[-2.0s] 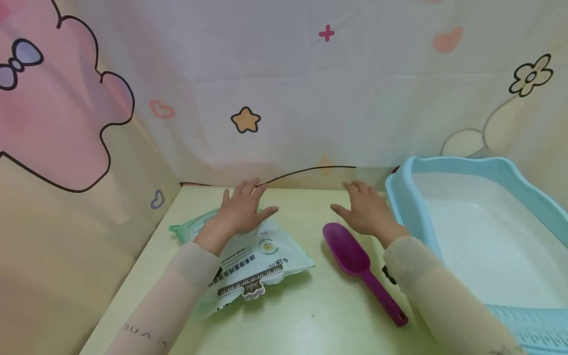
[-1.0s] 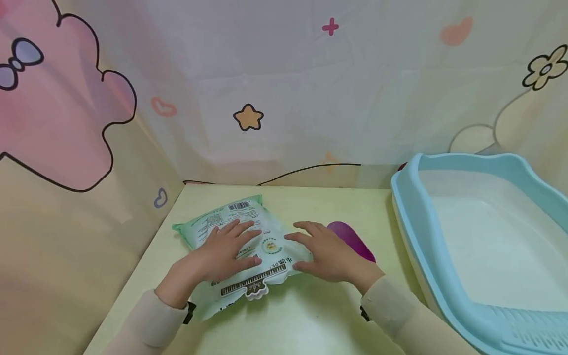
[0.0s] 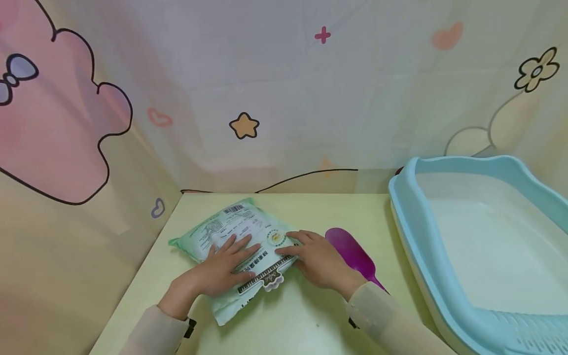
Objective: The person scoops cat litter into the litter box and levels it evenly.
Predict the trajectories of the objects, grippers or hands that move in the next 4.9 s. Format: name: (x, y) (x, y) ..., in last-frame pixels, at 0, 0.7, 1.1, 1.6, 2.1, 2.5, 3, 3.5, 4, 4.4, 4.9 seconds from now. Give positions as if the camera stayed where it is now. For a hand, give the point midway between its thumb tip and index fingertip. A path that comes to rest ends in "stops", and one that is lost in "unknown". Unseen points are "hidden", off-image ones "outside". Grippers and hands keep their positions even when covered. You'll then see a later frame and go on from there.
piano-key patterned bag clip: (268, 276) (276, 263) (275, 264) (274, 265) (274, 265) (275, 265) (275, 267) (277, 269) (279, 273) (283, 274) (288, 275)
left hand: (262, 254) (265, 241) stops
right hand: (288, 253) (288, 249) (282, 259) (279, 263) (279, 262) (278, 262) (280, 262) (280, 265) (282, 267) (287, 268) (293, 268)

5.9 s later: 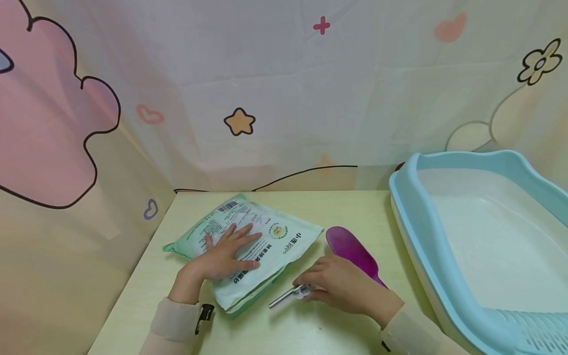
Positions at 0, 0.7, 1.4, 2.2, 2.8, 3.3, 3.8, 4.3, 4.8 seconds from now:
piano-key patterned bag clip: (299, 289) (301, 303) (303, 312) (303, 315) (302, 315) (303, 317) stops
right hand: (302, 285) (303, 297) (305, 306) (305, 310) (305, 309) (305, 310) (307, 315) stops

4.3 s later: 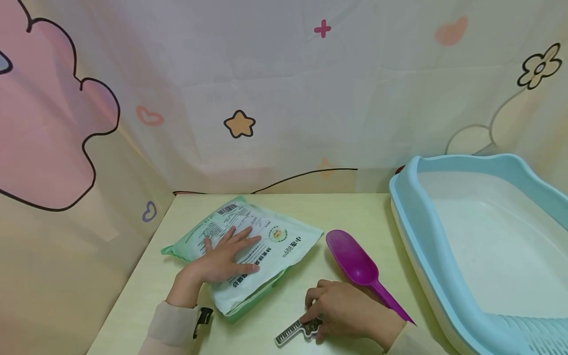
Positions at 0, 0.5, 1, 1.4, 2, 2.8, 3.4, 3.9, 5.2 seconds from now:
right hand: (307, 320) (306, 321) (306, 322) (307, 316) (317, 301) (340, 290) (358, 284) (364, 286) (375, 286)

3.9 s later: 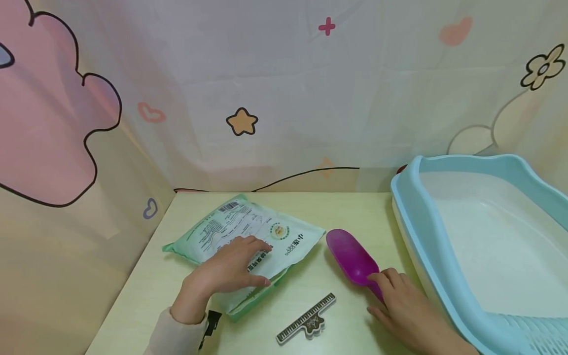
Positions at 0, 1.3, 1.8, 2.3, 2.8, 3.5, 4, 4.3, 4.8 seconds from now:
purple plastic scoop: (364, 270) (366, 271) (366, 271) (365, 271) (364, 270) (366, 266) (365, 265) (355, 270) (331, 291)
left hand: (274, 261) (268, 260) (266, 269) (265, 270) (262, 262) (262, 259) (266, 269) stops
right hand: (365, 285) (376, 285) (377, 290) (378, 293) (379, 293) (383, 284) (382, 286) (375, 291) (357, 304)

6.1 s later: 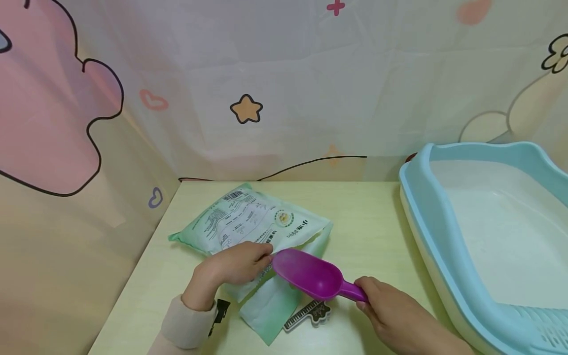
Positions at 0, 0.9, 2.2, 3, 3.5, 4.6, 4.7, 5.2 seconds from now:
green and white cat litter bag: (252, 240) (252, 236) (252, 228) (252, 225) stops
purple plastic scoop: (326, 281) (320, 272) (299, 247) (287, 240) (285, 232) (290, 239) stops
left hand: (273, 258) (271, 255) (266, 236) (267, 234) (266, 228) (271, 238) (272, 241) (259, 237)
right hand: (354, 292) (342, 286) (317, 256) (298, 243) (300, 237) (310, 236) (311, 237) (312, 241)

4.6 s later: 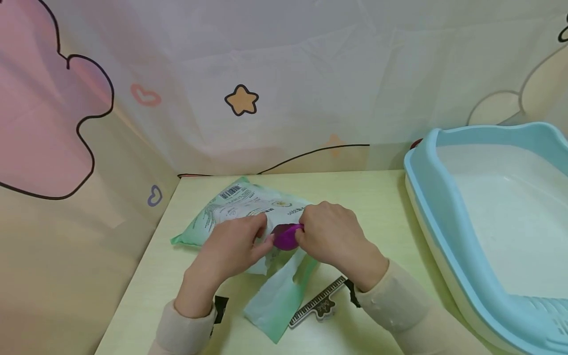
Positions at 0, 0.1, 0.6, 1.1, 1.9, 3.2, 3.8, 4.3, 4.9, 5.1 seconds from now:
purple plastic scoop: (289, 236) (290, 236) (290, 239) (288, 240) (276, 236) (267, 230) (269, 230) stops
left hand: (270, 235) (272, 238) (258, 235) (260, 234) (259, 228) (262, 230) stops
right hand: (310, 233) (311, 233) (313, 237) (305, 239) (289, 240) (281, 235) (282, 237) (287, 240) stops

